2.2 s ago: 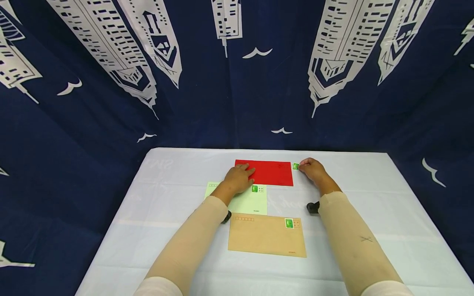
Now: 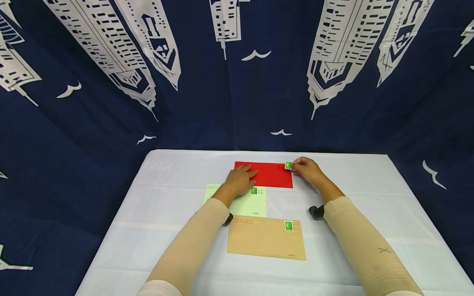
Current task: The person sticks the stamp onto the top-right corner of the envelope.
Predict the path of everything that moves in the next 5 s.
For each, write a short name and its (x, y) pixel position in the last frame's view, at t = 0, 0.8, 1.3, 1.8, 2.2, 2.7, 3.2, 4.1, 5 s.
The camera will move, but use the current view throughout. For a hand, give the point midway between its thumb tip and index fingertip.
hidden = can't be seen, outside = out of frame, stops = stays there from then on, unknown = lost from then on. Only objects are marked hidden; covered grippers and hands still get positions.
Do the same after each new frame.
small green postage stamp: (288, 165) (284, 166) (282, 166) stops

